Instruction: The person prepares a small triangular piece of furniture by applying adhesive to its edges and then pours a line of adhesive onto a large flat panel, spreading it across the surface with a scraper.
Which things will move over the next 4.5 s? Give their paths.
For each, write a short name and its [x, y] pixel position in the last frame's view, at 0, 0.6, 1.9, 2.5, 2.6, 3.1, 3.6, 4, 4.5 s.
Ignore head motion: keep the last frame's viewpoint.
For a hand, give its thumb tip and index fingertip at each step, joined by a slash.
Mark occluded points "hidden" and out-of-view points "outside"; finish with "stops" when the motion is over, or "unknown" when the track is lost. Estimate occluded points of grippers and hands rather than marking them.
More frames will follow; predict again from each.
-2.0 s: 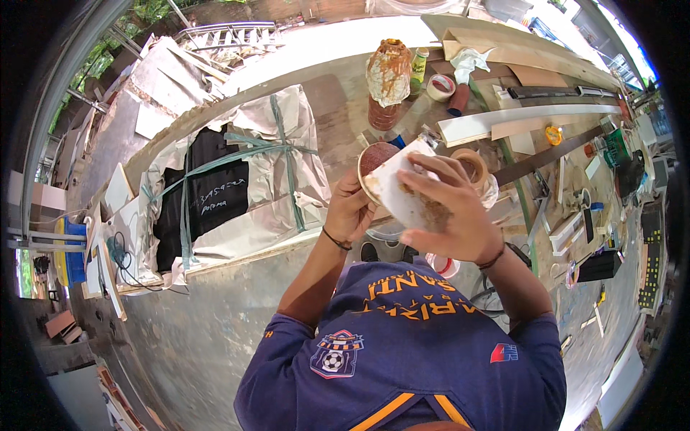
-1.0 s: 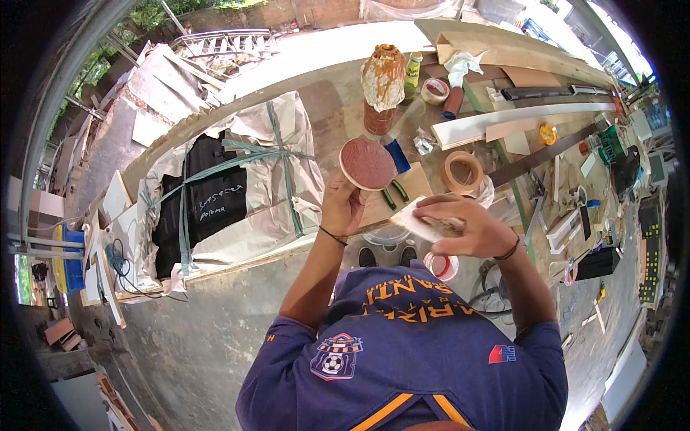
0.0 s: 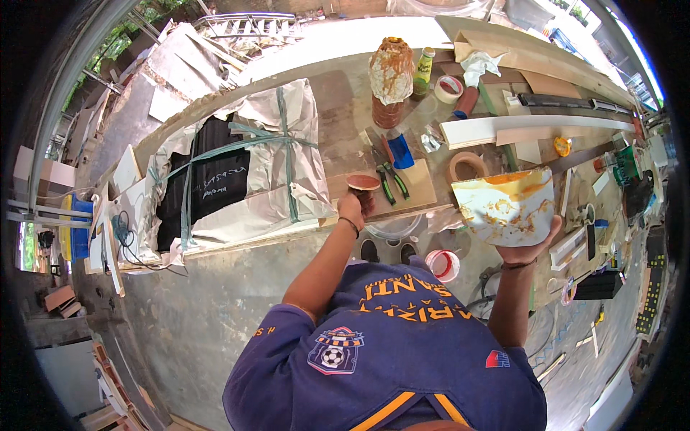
white glue-stained scraper: [505, 208] [520, 201] [433, 217] outside outside outside [313, 402] [267, 398] outside
brown glue bottle with stained white wrapping: [390, 82] [390, 82] [349, 331] outside outside [362, 426] outside outside outside
left hand: [354, 185]/[364, 185] [354, 218]/[347, 211] [375, 323]/[312, 328] [378, 427]/outside [382, 429]/outside [374, 414]/[358, 430] [355, 427]/outside outside outside
right hand: [558, 221]/[524, 183] [562, 204]/[531, 177] [473, 216]/[429, 200] outside outside [328, 416]/outside [306, 390]/[306, 405] [270, 397]/[255, 393] outside

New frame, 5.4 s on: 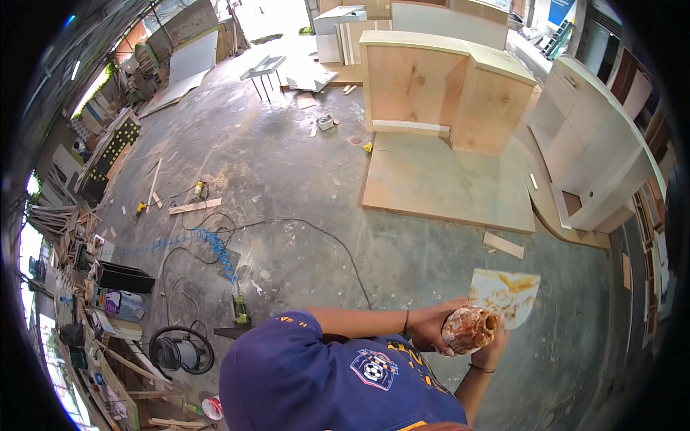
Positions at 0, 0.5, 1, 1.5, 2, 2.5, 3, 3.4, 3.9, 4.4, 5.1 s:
white glue-stained scraper: [503, 296] [488, 171] [508, 97] [516, 62] [479, 39] [458, 38] [478, 36] [509, 39] [510, 39] [507, 38] [507, 28]
brown glue bottle with stained white wrapping: [464, 330] [484, 198] [506, 117] [522, 79] [493, 58] [480, 60] [497, 55] [523, 56] [524, 55] [521, 51] [512, 47]
left hand: [450, 356]/[478, 312] [485, 217]/[482, 183] [512, 124]/[503, 112] [528, 83]/[514, 75] [500, 57]/[479, 54] [488, 56]/[467, 56] [504, 56]/[489, 51] [527, 56]/[515, 51] [530, 57]/[516, 52] [529, 55]/[515, 48] [517, 48]/[506, 47]
right hand: [501, 316]/[496, 305] [500, 188]/[494, 185] [542, 148]/[537, 149] [560, 117]/[557, 120] [511, 69]/[509, 66] [499, 65]/[497, 62] [518, 78]/[513, 73] [549, 89]/[548, 90] [539, 72]/[536, 72] [515, 40]/[508, 40] [508, 30]/[508, 27]

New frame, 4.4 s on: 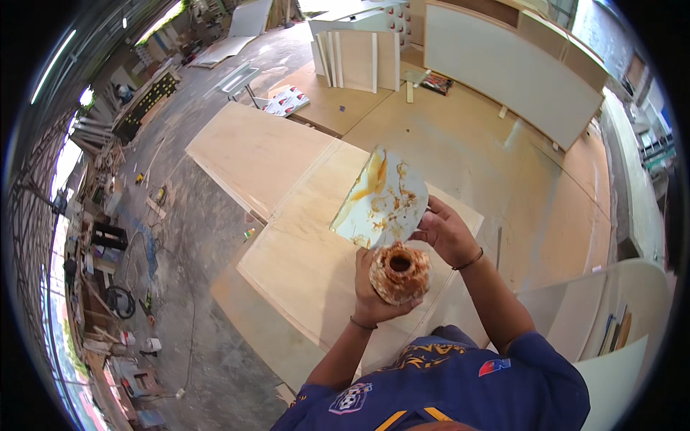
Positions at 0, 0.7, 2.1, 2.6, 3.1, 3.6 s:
white glue-stained scraper: [382, 203] [384, 167] [448, 209] [638, 297] [656, 282] [656, 283]
brown glue bottle with stained white wrapping: [398, 276] [376, 250] [472, 228] [599, 293] [624, 298] [622, 297]
left hand: [420, 299]/[385, 250] [418, 243]/[358, 234] [501, 197]/[495, 243] [618, 262]/[631, 288] [641, 286]/[647, 274] [634, 288]/[646, 268]
right hand: [426, 214]/[411, 196] [417, 164]/[399, 157] [475, 218]/[443, 218] [595, 258]/[585, 310] [600, 350]/[614, 363] unknown

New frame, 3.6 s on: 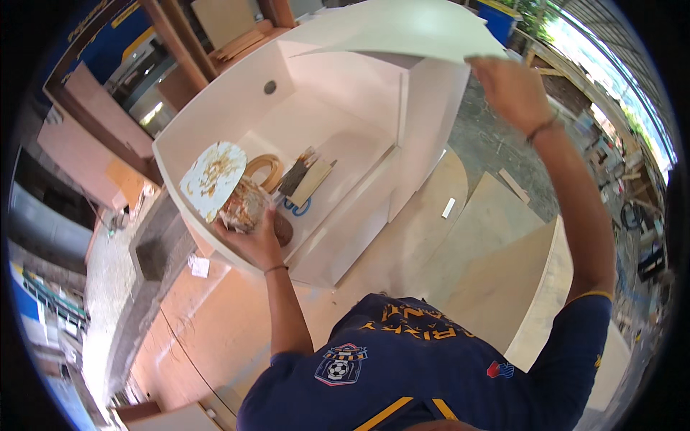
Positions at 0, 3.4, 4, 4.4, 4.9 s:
brown glue bottle with stained white wrapping: [252, 211] [317, 251] stops
large laminate sheet, pale on one side and grey on the other: [404, 30] hidden [609, 352] [567, 335] [619, 374]

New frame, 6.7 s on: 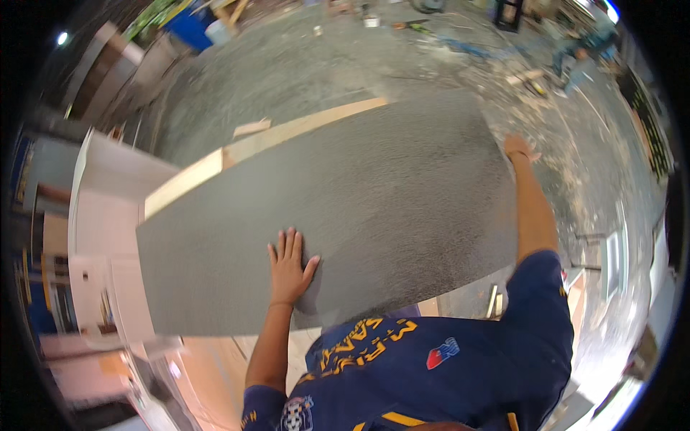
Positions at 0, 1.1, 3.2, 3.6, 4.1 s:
large laminate sheet, pale on one side and grey on the other: [345, 221] [260, 246] [269, 217] [274, 214] [291, 199]
left hand: [316, 258]/[296, 234] [194, 319]/[195, 321] [168, 296]/[167, 291] stops
right hand: [508, 134]/[520, 135] [307, 248]/[317, 224] [199, 310]/[192, 291] stops

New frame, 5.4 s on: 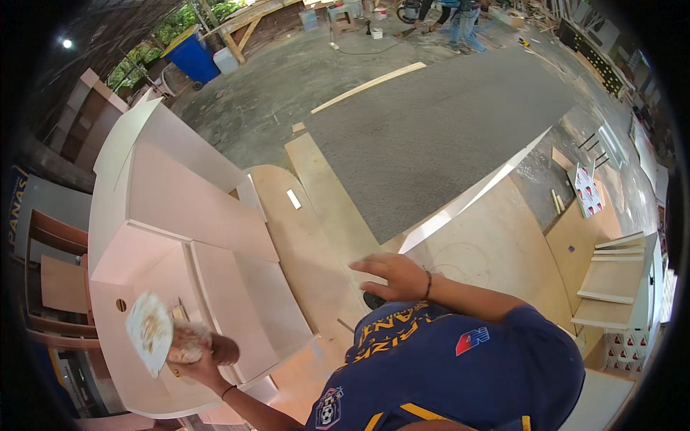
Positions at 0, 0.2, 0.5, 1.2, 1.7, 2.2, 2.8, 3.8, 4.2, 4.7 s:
white glue-stained scraper: [150, 332] [269, 254] [473, 225] [581, 268] [596, 231] [590, 187] [606, 169] [548, 94] [520, 80] [473, 94]
brown glue bottle with stained white wrapping: [198, 345] [296, 315] [459, 262] [417, 170] [411, 116] [468, 67] [509, 32] [513, 87] [522, 105] [464, 117]
left hand: [201, 338]/[168, 347] [301, 312]/[268, 281] [433, 288]/[409, 232] [400, 176]/[381, 147] [387, 132]/[373, 113] [453, 76]/[449, 65] [512, 34]/[510, 20] [474, 103]/[445, 70] [495, 109]/[464, 81] [443, 114]/[391, 98]
right hand: [364, 289]/[353, 266] [367, 282]/[356, 242] [481, 237]/[481, 218] [589, 274]/[585, 271] [603, 236]/[598, 239] [595, 190]/[594, 193] [611, 170]/[609, 176] [556, 97]/[550, 98] [531, 87]/[519, 80] [485, 97]/[477, 92]

